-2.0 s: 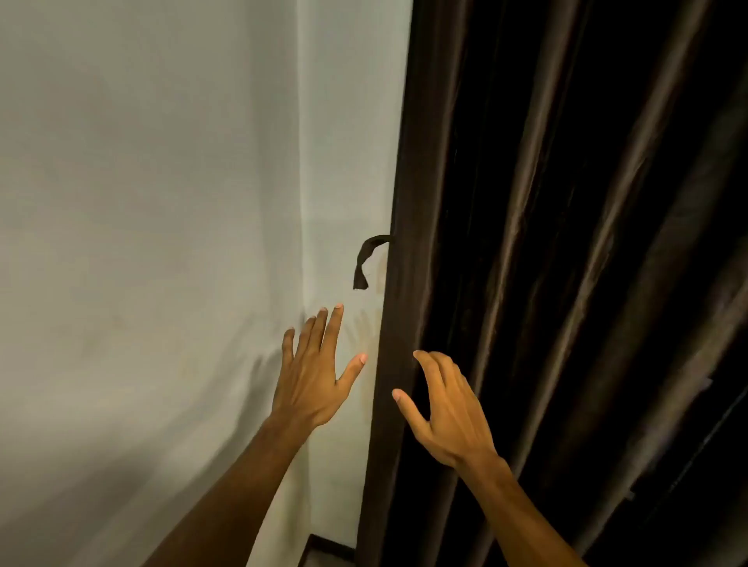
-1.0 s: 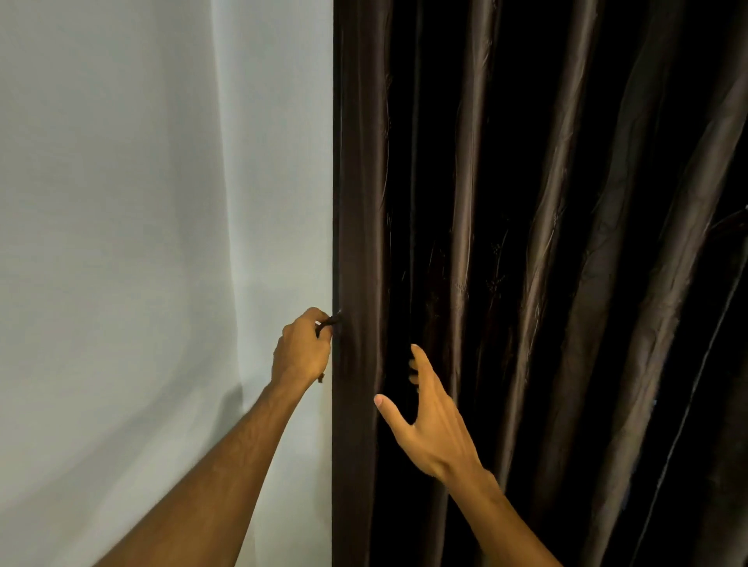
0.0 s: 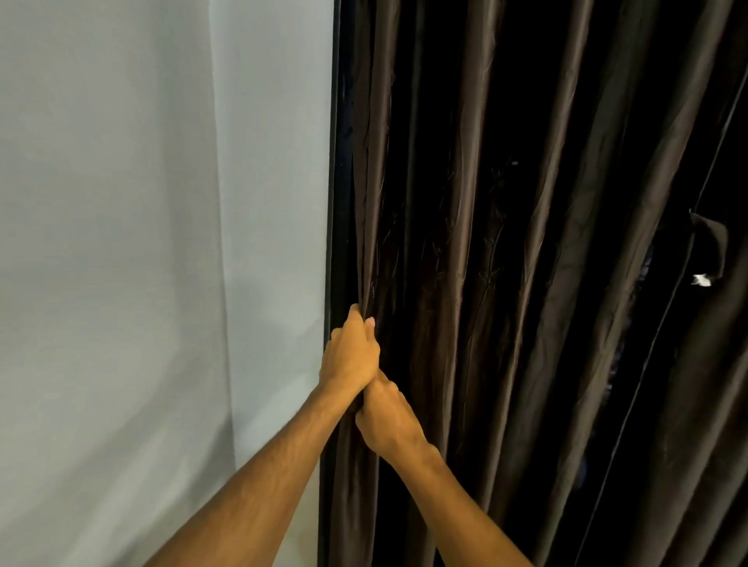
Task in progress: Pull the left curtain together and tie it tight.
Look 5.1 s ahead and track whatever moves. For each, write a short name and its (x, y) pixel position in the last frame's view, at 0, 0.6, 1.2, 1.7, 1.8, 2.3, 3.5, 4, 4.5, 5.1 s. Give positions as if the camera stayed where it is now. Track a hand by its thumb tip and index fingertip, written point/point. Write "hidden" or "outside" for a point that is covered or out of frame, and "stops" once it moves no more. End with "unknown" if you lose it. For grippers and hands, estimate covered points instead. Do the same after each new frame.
dark brown curtain: (491, 281) (518, 277) (542, 281) (550, 295) (555, 294) (554, 292) (581, 295) (581, 289) (573, 281) (583, 286)
plain brown fabric tie strap: hidden (373, 397) hidden hidden hidden (415, 411) hidden (456, 411) hidden hidden
left hand: (372, 316)/(361, 303) (382, 319)/(385, 312) (412, 344)/(428, 321) (427, 334)/(421, 316) (424, 333)/(422, 318) (432, 334)/(430, 314) (486, 343)/(474, 322) (476, 336)/(466, 317) (482, 338)/(476, 318) (488, 353)/(492, 329)
right hand: (361, 401)/(356, 355) (438, 361)/(452, 323) (412, 400)/(421, 342) (396, 397)/(402, 359) (406, 401)/(412, 351) (507, 364)/(538, 339) (442, 409)/(447, 372) (542, 385)/(582, 363) (517, 369)/(510, 365) (475, 415)/(497, 361)

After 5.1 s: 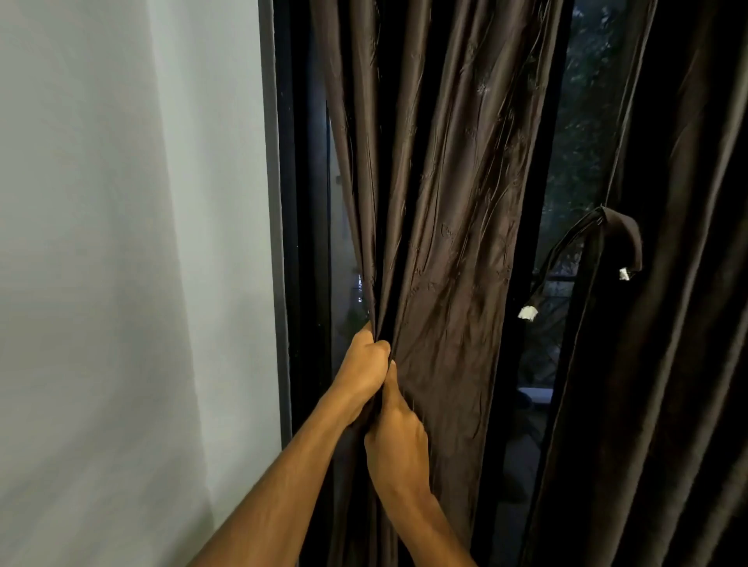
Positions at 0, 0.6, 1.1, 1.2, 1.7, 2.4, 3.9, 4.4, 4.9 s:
dark brown curtain: (438, 281) (427, 291) (430, 277) (426, 274) (428, 269) (409, 263) (411, 256) (401, 253) (416, 250)
plain brown fabric tie strap: hidden hidden (354, 408) (358, 405) (359, 405) (344, 417) hidden (377, 390) (448, 354)
left hand: (379, 348)/(392, 325) (390, 335)/(392, 319) (384, 331)/(384, 321) (383, 327)/(382, 316) (383, 328)/(380, 315) (378, 337)/(376, 332) (415, 335)/(402, 325) (434, 332)/(416, 336) (447, 339)/(440, 340)
right hand: (373, 408)/(394, 357) (359, 412)/(365, 388) (437, 357)/(486, 344) (438, 355)/(484, 345) (436, 357)/(471, 340) (402, 354)/(436, 340) unknown

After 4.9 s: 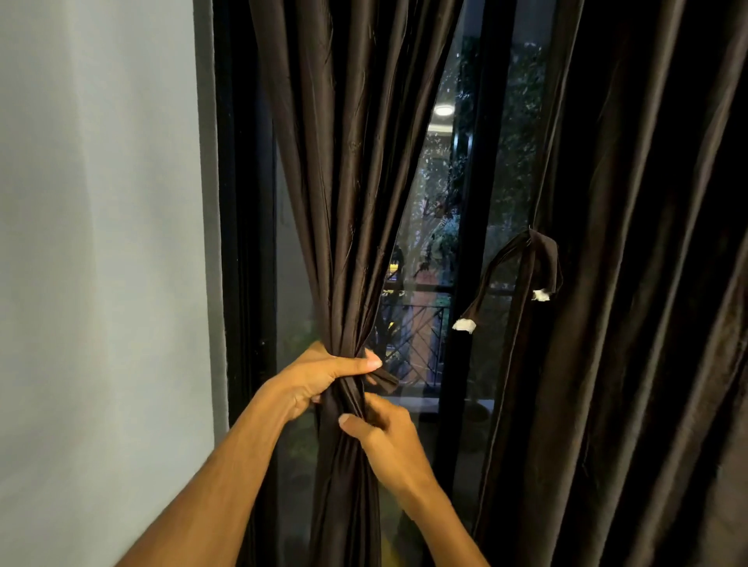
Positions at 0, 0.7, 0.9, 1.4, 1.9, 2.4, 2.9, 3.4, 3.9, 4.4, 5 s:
dark brown curtain: (347, 269) (343, 261) (343, 262) (344, 263) (350, 265) (346, 257) (351, 254) (357, 245) (350, 264) stops
plain brown fabric tie strap: (381, 379) (379, 364) (371, 359) (344, 395) (343, 378) (344, 395) (364, 389) (356, 381) (343, 378) stops
left hand: (381, 363)/(373, 364) (374, 360)/(370, 377) (370, 343)/(367, 349) (367, 350)/(328, 336) (337, 366)/(335, 360) (343, 367)/(338, 379) (342, 365)/(336, 368) (347, 358)/(340, 377) (342, 373)/(342, 384) (343, 369)/(345, 381) (335, 375)/(341, 383)
right hand: (341, 416)/(332, 401) (384, 362)/(373, 372) (388, 369)/(387, 380) (346, 388)/(337, 394) (341, 382)/(329, 393) (344, 394)/(337, 392) (357, 396)/(350, 399) (343, 406)/(355, 378) (353, 380)/(349, 362) (354, 396)/(360, 385) (349, 383)/(348, 366)

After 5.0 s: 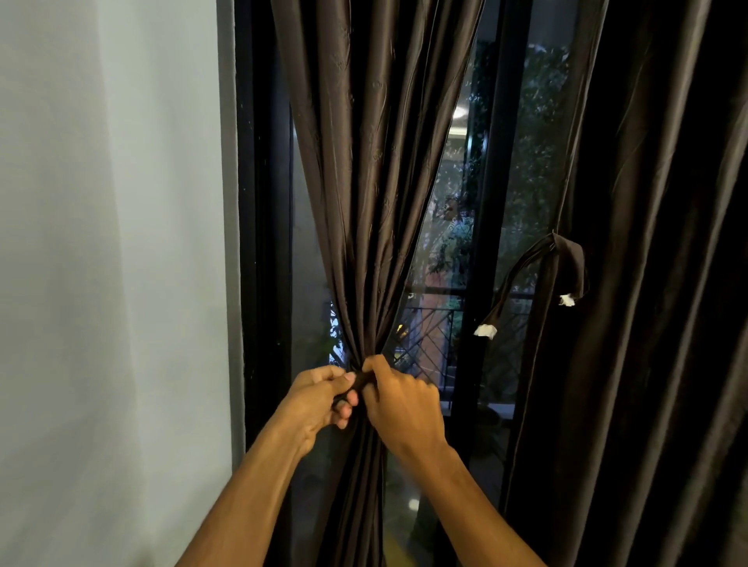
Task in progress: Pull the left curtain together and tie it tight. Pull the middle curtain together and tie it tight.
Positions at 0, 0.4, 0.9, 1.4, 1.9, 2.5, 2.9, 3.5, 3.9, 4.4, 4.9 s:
plain brown fabric tie strap: (360, 381) (365, 384) (365, 376) (363, 371) (362, 376) (365, 375) (364, 373) (362, 367) (362, 351) stops
left hand: (353, 376)/(359, 384) (364, 379)/(367, 385) (360, 372)/(363, 379) (363, 380)/(367, 373) (357, 381)/(362, 378) (361, 382)/(370, 374) (345, 384)/(349, 386) (337, 384)/(341, 387) (357, 408)/(353, 422) (488, 405)/(482, 415) (566, 343)/(561, 319)
right hand: (367, 383)/(366, 367) (379, 392)/(375, 375) (378, 382)/(379, 377) (363, 367)/(370, 370) (369, 375)/(370, 380) (376, 373)/(381, 377) (386, 356)/(385, 355) (394, 354)/(391, 353) (403, 389)/(407, 385) (520, 407)/(522, 409) (662, 366)/(670, 350)

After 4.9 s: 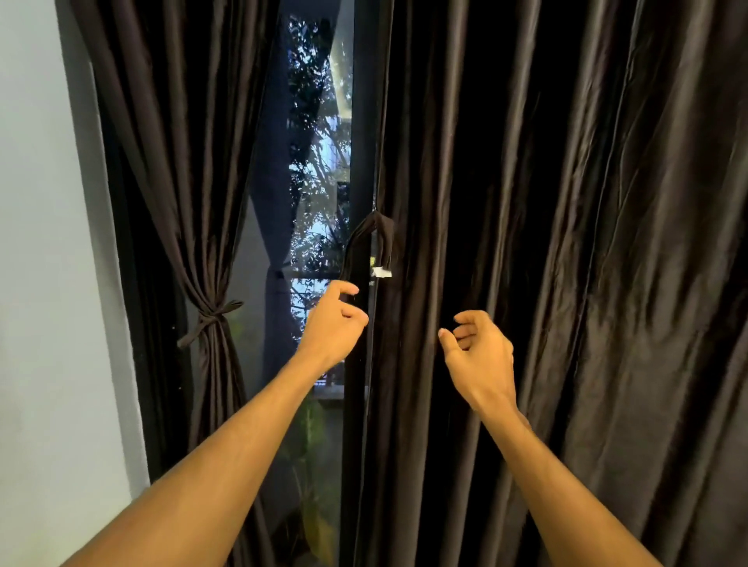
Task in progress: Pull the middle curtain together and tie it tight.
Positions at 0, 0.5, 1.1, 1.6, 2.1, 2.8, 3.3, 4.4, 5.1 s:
dark brown curtain: (479, 281) (483, 241) (509, 238) (522, 240) (531, 244) (547, 248) (554, 258) (573, 247) (571, 240)
brown tie strap with white tips: (375, 221) (380, 220) (418, 220) (426, 284) (443, 284) (461, 286) hidden (509, 283) hidden
left hand: (359, 308)/(361, 287) (399, 230)/(374, 201) (433, 226)/(417, 197) (436, 210)/(434, 216) (450, 213)/(455, 222) (486, 219)/(483, 227) (487, 218)/(494, 231) (521, 223)/(535, 224) (524, 221)/(545, 225)
right hand: (442, 326)/(457, 312) (420, 300)/(438, 251) (397, 306)/(406, 262) (426, 305)/(432, 257) (508, 268)/(539, 238) (471, 300)/(469, 244) (495, 314)/(479, 260) (516, 291)/(512, 246) (565, 267)/(598, 252)

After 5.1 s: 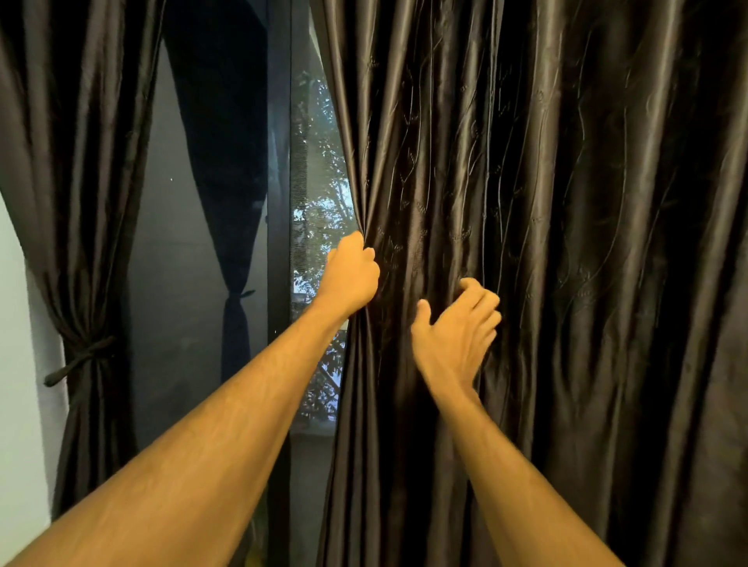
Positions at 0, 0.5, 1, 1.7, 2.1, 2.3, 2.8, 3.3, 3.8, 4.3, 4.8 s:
dark brown curtain: (421, 275) (398, 269) (376, 255) (372, 244) (380, 245) (382, 247) (385, 240) (382, 237) (383, 239) (384, 232) (385, 231)
brown tie strap with white tips: hidden hidden hidden (348, 303) (419, 276) (418, 265) (409, 247) (370, 291) (364, 281) (362, 286) (375, 279)
left hand: (363, 255)/(365, 259) (370, 254)/(373, 260) (377, 255)/(376, 256) (418, 243)/(377, 266) (410, 252)/(410, 249) (411, 252)/(413, 248) (411, 257)/(382, 247) (396, 257)/(368, 251) (369, 264)/(376, 270) (376, 262)/(369, 264) (381, 261)/(374, 268)
right hand: (420, 303)/(459, 288) (413, 318)/(416, 294) (344, 316)/(354, 300) (363, 320)/(366, 275) (385, 313)/(376, 281) (412, 278)/(433, 248) (419, 236)/(420, 263) (379, 284)/(365, 281) (381, 284)/(370, 284) (378, 284)/(373, 274) (357, 299)/(367, 278)

